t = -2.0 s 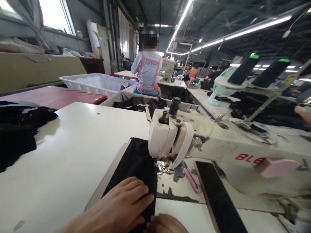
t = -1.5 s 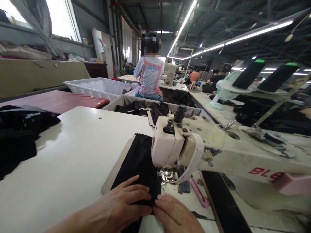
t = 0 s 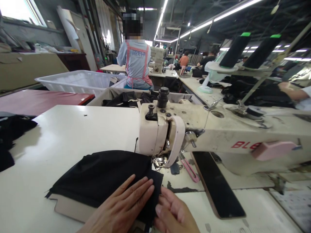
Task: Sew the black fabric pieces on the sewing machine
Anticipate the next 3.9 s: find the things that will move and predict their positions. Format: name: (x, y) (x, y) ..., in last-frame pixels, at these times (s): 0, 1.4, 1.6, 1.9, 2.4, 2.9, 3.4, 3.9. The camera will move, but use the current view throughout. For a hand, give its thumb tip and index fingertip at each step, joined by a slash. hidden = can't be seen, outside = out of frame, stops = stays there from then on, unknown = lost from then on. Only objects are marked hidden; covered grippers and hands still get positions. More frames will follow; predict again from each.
black fabric piece with beige lining: (107, 184) (102, 186) (102, 186) (103, 181) (103, 175) (101, 179) (102, 174) (103, 170)
left hand: outside/(157, 194) (148, 167)/(147, 174) (147, 167)/(146, 174) (149, 165)/(151, 167) (147, 162)/(148, 165) (142, 180)/(145, 183) (150, 180)/(154, 176) (150, 175)/(154, 177)

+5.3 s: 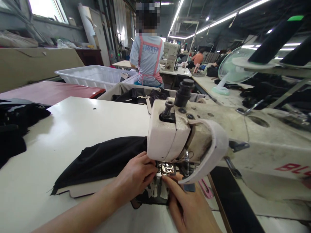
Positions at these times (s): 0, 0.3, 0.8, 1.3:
black fabric piece with beige lining: (108, 164) (107, 164) (109, 160) (113, 155)
left hand: (157, 170)/(155, 180) (157, 171)/(156, 180) (157, 166)/(158, 173) (152, 163)/(157, 168)

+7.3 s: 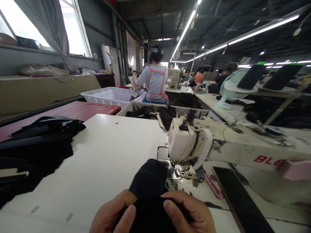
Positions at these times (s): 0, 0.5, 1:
black fabric piece with beige lining: hidden (125, 189) (144, 191)

